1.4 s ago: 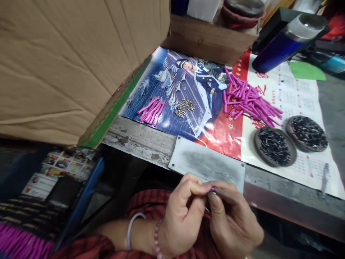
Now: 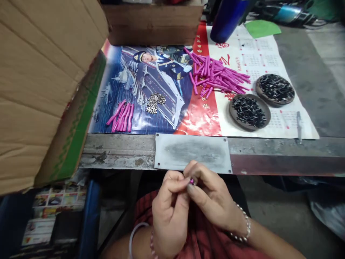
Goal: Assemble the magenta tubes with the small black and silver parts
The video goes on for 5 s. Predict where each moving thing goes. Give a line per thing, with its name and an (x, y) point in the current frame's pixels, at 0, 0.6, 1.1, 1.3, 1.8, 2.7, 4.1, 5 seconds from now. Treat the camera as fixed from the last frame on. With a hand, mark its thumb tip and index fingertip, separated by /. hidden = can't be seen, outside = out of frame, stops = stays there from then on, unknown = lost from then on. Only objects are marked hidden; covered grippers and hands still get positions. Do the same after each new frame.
magenta tube: (191, 181) (197, 181) (184, 174) (179, 171) (168, 165) (210, 156) hidden (199, 180)
small black and silver part: (194, 183) (202, 185) hidden hidden hidden hidden hidden hidden
left hand: (187, 188)/(192, 190) (192, 188)/(195, 187) (188, 185)/(191, 186) (189, 187)/(193, 187) (160, 171)/(169, 168) (206, 157)/(214, 158) unknown
right hand: (191, 186)/(196, 194) (199, 186)/(196, 193) (192, 178)/(193, 192) (196, 174)/(197, 190) (251, 149)/(245, 158) (217, 181)/(216, 186) (204, 174)/(203, 186) (217, 168)/(205, 177)

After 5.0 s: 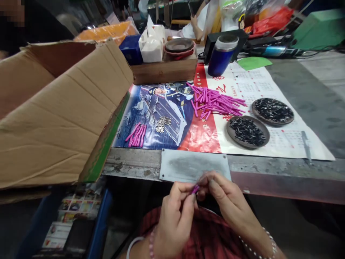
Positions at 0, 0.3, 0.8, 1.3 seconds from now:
magenta tube: (195, 190) (197, 195) (192, 190) (186, 187)
left hand: (192, 193)/(198, 190) (190, 202)/(198, 194) (189, 193)/(195, 194) (185, 191)/(188, 190)
right hand: (208, 179)/(201, 188) (201, 187)/(203, 197) (198, 185)/(198, 196) (190, 187)/(187, 190)

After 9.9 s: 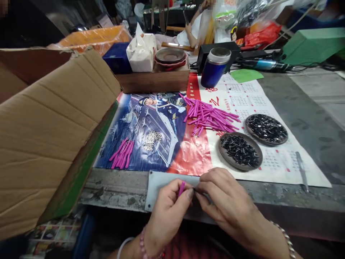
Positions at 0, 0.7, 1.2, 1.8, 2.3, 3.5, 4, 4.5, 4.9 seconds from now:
magenta tube: (182, 189) (185, 191) (197, 202) (197, 212) (194, 213) (200, 213) (193, 212) (192, 210) (190, 211)
small black and silver part: hidden hidden (210, 200) hidden hidden hidden (201, 209) hidden hidden
left hand: (193, 188)/(192, 197) (199, 193)/(195, 203) (199, 205)/(203, 211) (194, 213)/(196, 217) (191, 214)/(190, 224) (193, 217)/(199, 215) (191, 213)/(195, 218) (186, 212)/(190, 221) (185, 214)/(189, 221)
right hand: (200, 190)/(198, 195) (203, 197)/(192, 193) (214, 202)/(210, 203) (206, 207)/(204, 215) (203, 215)/(192, 216) (203, 203)/(209, 222) (204, 206)/(200, 211) (198, 207)/(200, 216) (195, 205)/(200, 217)

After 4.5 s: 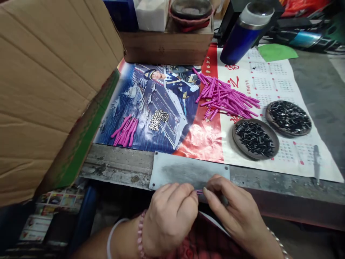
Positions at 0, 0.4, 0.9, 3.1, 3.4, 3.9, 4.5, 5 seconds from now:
magenta tube: (199, 192) (198, 192) (195, 193) (194, 183) (203, 183) (205, 182) (207, 180) (205, 185)
left hand: (194, 194)/(198, 202) (193, 195)/(197, 202) (187, 194)/(196, 196) (195, 186)/(195, 183) (209, 187)/(201, 182) (206, 188)/(201, 185) (201, 186)/(207, 190) (196, 187)/(202, 196)
right hand: (207, 189)/(208, 198) (204, 188)/(209, 199) (215, 166)/(214, 172) (219, 196)/(204, 189) (223, 189)/(214, 184) (214, 187)/(207, 185) (210, 185)/(207, 183) (207, 182)/(199, 188)

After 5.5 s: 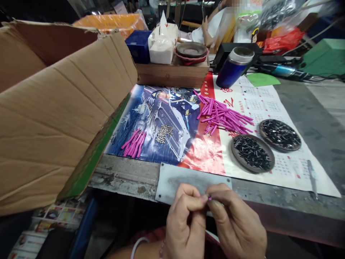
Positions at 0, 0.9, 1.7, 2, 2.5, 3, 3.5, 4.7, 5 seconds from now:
magenta tube: (209, 198) (207, 198) (206, 194) (207, 197) (212, 200) (215, 201) (219, 202) (204, 188) (206, 187)
left hand: (200, 204)/(211, 211) (197, 203)/(206, 205) (199, 199)/(207, 206) (201, 202)/(208, 210) (206, 203)/(212, 210) (208, 207)/(217, 218) (210, 208)/(220, 218) (207, 190)/(203, 191) (209, 188)/(205, 190)
right hand: (211, 199)/(207, 205) (211, 199)/(204, 200) (209, 198)/(202, 193) (211, 205)/(201, 199) (207, 200)/(212, 207) (216, 201)/(212, 211) (225, 198)/(222, 223) (213, 195)/(208, 190) (217, 194)/(210, 187)

